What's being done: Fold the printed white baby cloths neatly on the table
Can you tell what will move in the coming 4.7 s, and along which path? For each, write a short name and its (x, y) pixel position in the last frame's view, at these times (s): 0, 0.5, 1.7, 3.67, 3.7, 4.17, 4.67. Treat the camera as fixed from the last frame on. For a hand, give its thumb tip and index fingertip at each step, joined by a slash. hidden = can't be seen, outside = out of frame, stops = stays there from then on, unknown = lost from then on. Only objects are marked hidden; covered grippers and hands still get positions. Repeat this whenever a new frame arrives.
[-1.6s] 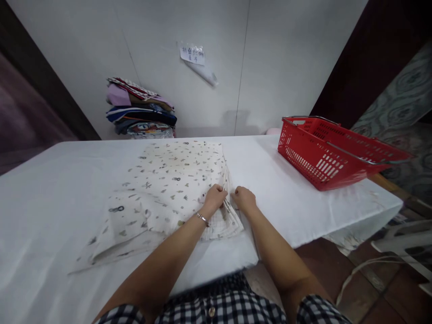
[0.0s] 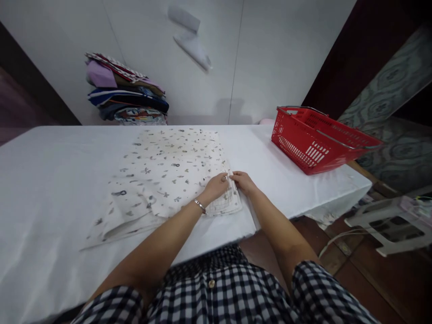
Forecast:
white printed baby cloth: (173, 175) (180, 179) (180, 179) (164, 183) (165, 183) (159, 183) (158, 185)
left hand: (226, 184)/(230, 178) (104, 216)/(112, 205) (74, 251)/(82, 241) unknown
right hand: (228, 177)/(229, 176) (231, 189)/(232, 176) (236, 196)/(235, 185) (216, 201)/(221, 184) (216, 199)/(221, 183) (219, 190)/(224, 177) (209, 204)/(213, 187)

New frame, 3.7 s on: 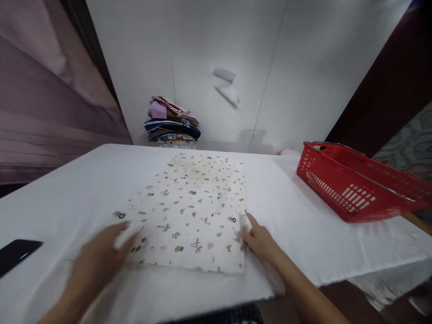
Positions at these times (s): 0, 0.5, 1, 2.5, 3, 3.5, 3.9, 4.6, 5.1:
white printed baby cloth: (193, 206) (188, 206) (188, 209) (154, 169) (203, 120) (209, 190) (205, 205) (211, 206) (205, 205)
left hand: (150, 241)/(146, 229) (244, 284)/(238, 260) (239, 274)/(238, 250) (129, 126)/(126, 129) (135, 113)/(136, 114) (135, 214)/(142, 210) (120, 247)/(133, 240) (200, 204)/(204, 197) (159, 168)/(157, 165)
right hand: (241, 234)/(246, 215) (244, 223)/(249, 208) (235, 239)/(238, 218) unknown

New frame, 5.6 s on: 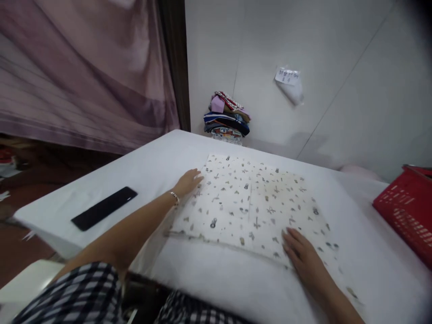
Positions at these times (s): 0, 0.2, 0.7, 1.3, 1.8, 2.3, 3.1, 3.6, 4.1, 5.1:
left hand: (202, 179)/(201, 175) (200, 197)/(201, 193) (220, 236)/(221, 234) (220, 237)/(223, 240) (232, 237)/(236, 242) (227, 234)/(234, 240) (239, 243)/(241, 243) (241, 241)/(240, 241) (240, 241)/(238, 242) (236, 239)/(235, 239)
right hand: (286, 249)/(282, 236) (279, 255)/(273, 243) (257, 253)/(252, 245) (256, 246)/(250, 240) (257, 244)/(252, 240) (258, 245)/(252, 247) (256, 249)/(249, 246) (257, 246)/(251, 244) (250, 244)/(246, 240) (243, 240)/(241, 238)

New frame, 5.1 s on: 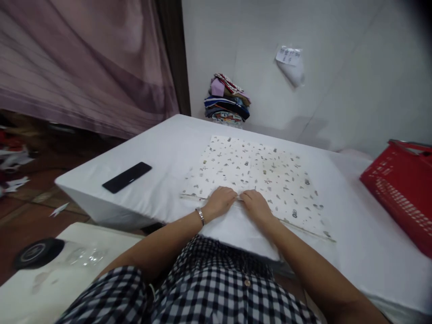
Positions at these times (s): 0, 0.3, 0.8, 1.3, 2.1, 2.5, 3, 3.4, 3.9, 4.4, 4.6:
left hand: (236, 198)/(235, 200) (219, 199)/(221, 192) (184, 190)/(178, 197) (180, 187)/(177, 189) (182, 185)/(181, 185) (175, 185)/(176, 188) (186, 185)/(191, 188) (183, 189)/(183, 193) (183, 189)/(185, 193) (181, 185)/(186, 191) (181, 184)/(186, 191)
right hand: (242, 200)/(240, 200) (240, 201)/(237, 201) (238, 202)/(236, 200) (236, 202)/(235, 202) (219, 195)/(215, 195) (195, 191)/(193, 192) (190, 187)/(190, 189) (188, 186)/(184, 186) (186, 189)/(181, 189) (194, 196)/(188, 190) (207, 199)/(200, 192)

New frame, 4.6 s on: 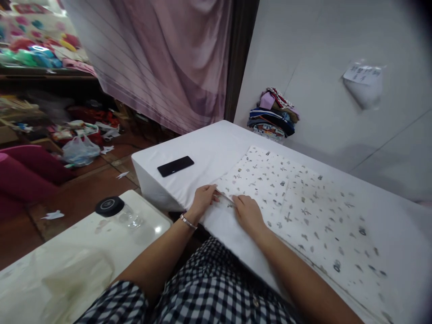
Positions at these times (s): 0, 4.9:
right hand: (237, 207)/(231, 198) (307, 191)/(309, 186)

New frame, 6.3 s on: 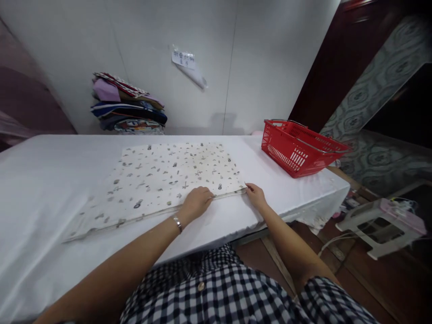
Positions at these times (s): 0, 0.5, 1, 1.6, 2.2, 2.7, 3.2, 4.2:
left hand: (212, 199)/(213, 201) (243, 187)/(242, 189) (243, 187)/(243, 191) (244, 193)/(246, 195) (238, 190)/(240, 190) (232, 190)/(237, 187) stops

